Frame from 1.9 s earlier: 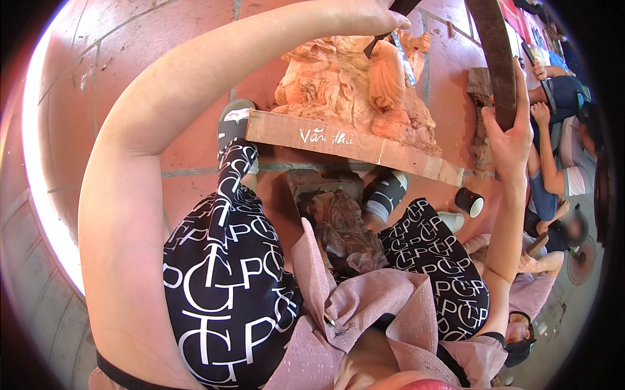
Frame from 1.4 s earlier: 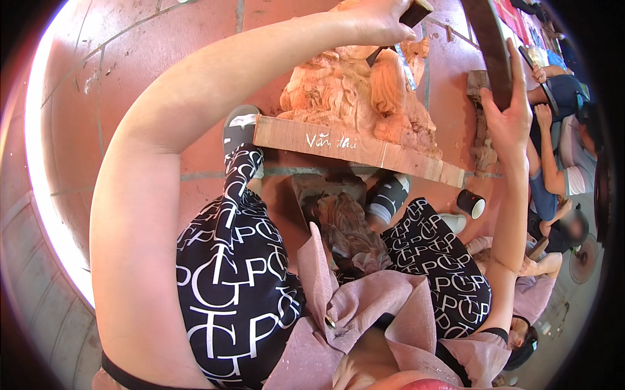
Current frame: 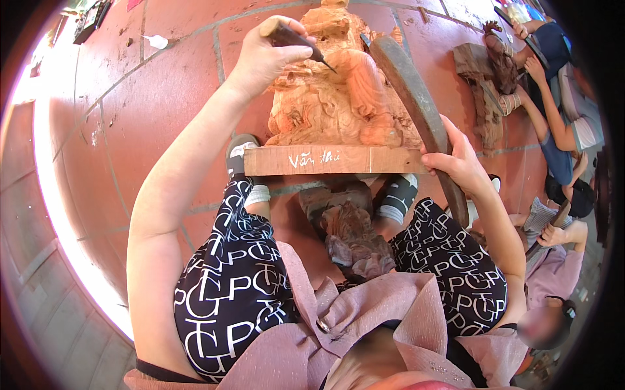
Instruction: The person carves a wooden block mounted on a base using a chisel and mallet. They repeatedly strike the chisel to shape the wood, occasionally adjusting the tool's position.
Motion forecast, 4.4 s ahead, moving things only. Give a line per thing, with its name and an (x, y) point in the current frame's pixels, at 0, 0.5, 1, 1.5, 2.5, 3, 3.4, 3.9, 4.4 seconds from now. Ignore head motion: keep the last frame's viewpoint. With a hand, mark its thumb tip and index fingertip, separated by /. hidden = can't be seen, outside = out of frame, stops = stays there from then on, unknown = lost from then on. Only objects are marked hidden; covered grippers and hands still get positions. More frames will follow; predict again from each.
dark-handled chisel: (301, 46) (307, 32) (339, 36) (327, 34) (340, 39) (346, 35) (312, 32) (328, 41) (302, 30)
long wooden mallet stick: (426, 117) (423, 120) (422, 119) (422, 121) (423, 123) (442, 67) (442, 76) (453, 77) (450, 61)
left hand: (306, 48)/(305, 32) (318, 40)/(308, 21) (356, 44)/(353, 19) (343, 41)/(335, 16) (351, 49)/(355, 18) (357, 47)/(357, 19) (320, 34)/(316, 15) (335, 51)/(335, 28) (312, 29)/(309, 8)
right hand: (426, 159)/(419, 121) (426, 159)/(419, 118) (425, 159)/(419, 118) (425, 159)/(421, 115) (424, 158)/(419, 114) (456, 101)/(456, 49) (450, 108)/(448, 52) (447, 98)/(457, 37) (436, 74)/(445, 8)

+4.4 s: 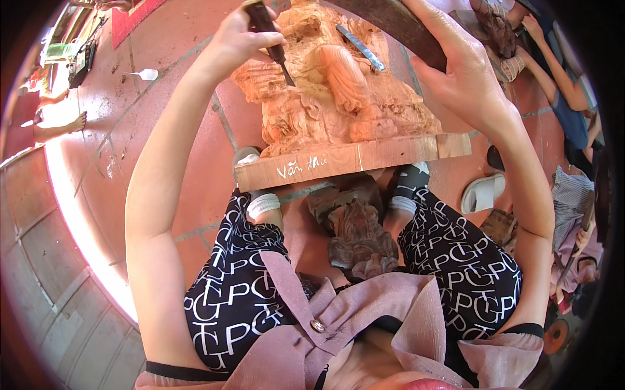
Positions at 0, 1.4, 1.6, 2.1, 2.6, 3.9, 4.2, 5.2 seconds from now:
dark-handled chisel: (270, 39) (293, 36) (275, 35) (259, 38) (314, 42) (299, 39) (304, 36) (279, 47)
long wooden mallet stick: (415, 34) (358, 15) (399, 56) (427, 113) (432, 108) stops
left hand: (279, 35)/(271, 15) (305, 42)/(294, 27) (288, 35)/(280, 20) (267, 39)/(253, 18) (328, 50)/(328, 18) (308, 49)/(308, 31) (312, 41)/(316, 15) (285, 53)/(286, 38)
right hand: (406, 53)/outside (413, 40)/outside (415, 107)/(393, 34) (429, 158)/(422, 121) (430, 152)/(422, 117) stops

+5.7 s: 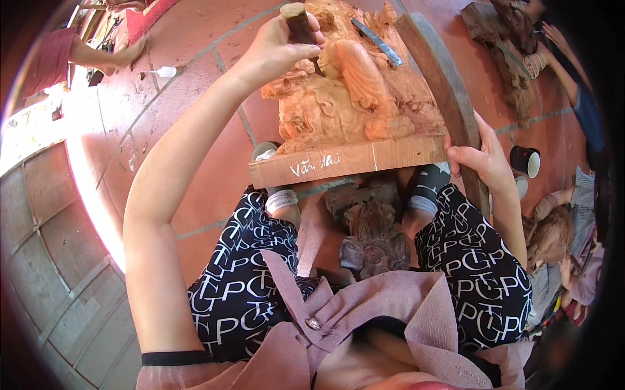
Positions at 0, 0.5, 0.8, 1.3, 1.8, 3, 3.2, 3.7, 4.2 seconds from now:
dark-handled chisel: (306, 36) (279, 32) (279, 45) (285, 40) (267, 36) (257, 33) (268, 34) (292, 33) (268, 34)
left hand: (316, 48)/(316, 31) (288, 38)/(288, 20) (292, 52)/(290, 37) (297, 47)/(292, 29) (276, 35)/(270, 22) (274, 28)/(255, 17) (286, 31)/(266, 25) (307, 33)/(290, 6) (264, 19)/(266, 25)

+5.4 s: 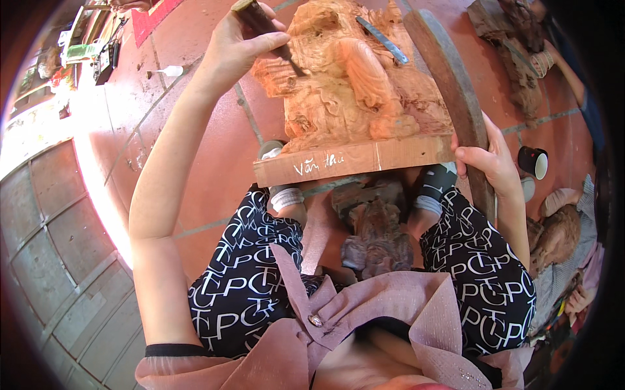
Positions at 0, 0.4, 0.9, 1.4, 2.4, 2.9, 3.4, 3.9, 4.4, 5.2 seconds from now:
dark-handled chisel: (271, 35) (275, 38) (301, 33) (311, 34) (300, 30) (306, 32) (283, 32) (294, 32) (309, 31) (308, 32)
long wooden mallet stick: (463, 105) (464, 106) (454, 106) (443, 31) (462, 40) (435, 25) (440, 36) (457, 33) (441, 36) (453, 49)
left hand: (276, 34)/(270, 16) (289, 38)/(272, 15) (312, 40)/(309, 6) (323, 39)/(325, 6) (307, 35)/outside (312, 31)/(309, 6) (293, 30)/(286, 12) (306, 34)/outside (314, 35)/(315, 9) (319, 35)/(316, 9)
right hand: (457, 151)/(451, 109) (458, 152)/(451, 110) (454, 156)/(449, 100) (453, 53)/outside (451, 62)/outside (426, 38)/outside (414, 42)/outside (432, 32)/outside (416, 45)/outside (434, 56)/outside

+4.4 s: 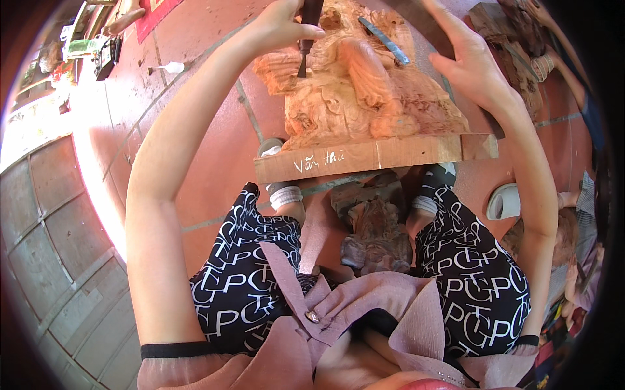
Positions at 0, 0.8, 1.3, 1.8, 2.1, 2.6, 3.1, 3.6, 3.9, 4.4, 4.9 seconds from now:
dark-handled chisel: (309, 31) (308, 32) (314, 32) (278, 29) (290, 33) (291, 37) (279, 31) (287, 38) (289, 39) (292, 38) (302, 37)
long wooden mallet stick: (439, 37) (451, 49) (445, 24) (456, 93) (457, 100) (458, 98) (461, 103) (464, 89) (469, 31) (468, 18) (454, 8)
left hand: (314, 35)/(315, 9) (319, 35)/(316, 9) (322, 34)/(321, 13) (286, 24)/(277, 8) (299, 30)/(289, 16) (292, 26)/(287, 19) (262, 33)/(263, 9) (288, 37)/(279, 16) (290, 41)/(285, 18) (289, 33)/(285, 10) (304, 35)/(308, 13)
right hand: (414, 45)/outside (432, 56)/outside (419, 27)/outside (451, 134)/(444, 67) (452, 139)/(449, 81) (453, 137)/(450, 82) (453, 137)/(453, 82) (464, 136)/(464, 71) (472, 72)/outside outside outside

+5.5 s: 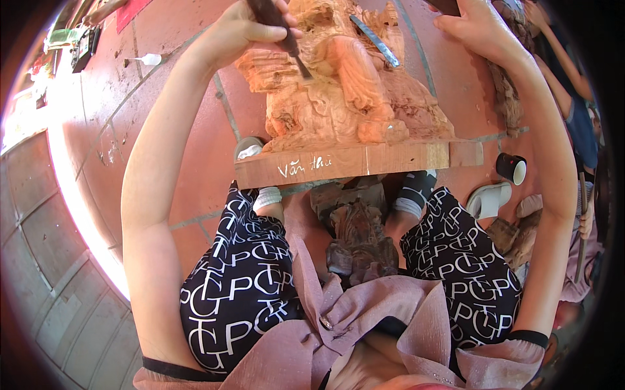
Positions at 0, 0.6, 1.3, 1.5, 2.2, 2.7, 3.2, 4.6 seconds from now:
dark-handled chisel: (283, 35) (313, 27) (284, 39) (339, 42) (305, 29) (318, 28) (309, 26) (279, 36)
long wooden mallet stick: (449, 8) (461, 7) outside (459, 39) (455, 83) (453, 22) (458, 76) (456, 114)
left hand: (279, 32)/(281, 6) (313, 22)/(313, 1) (312, 34)/(320, 11) (336, 32)/(341, 3) (314, 24)/outside (329, 25)/(332, 6) (301, 11)/outside (278, 28)/(268, 12)
right hand: (446, 18)/outside (442, 11)/outside (435, 18)/outside (455, 62)/(435, 12) (451, 116)/(436, 70) (456, 39)/outside (456, 117)/(445, 64) (454, 155)/(449, 105)

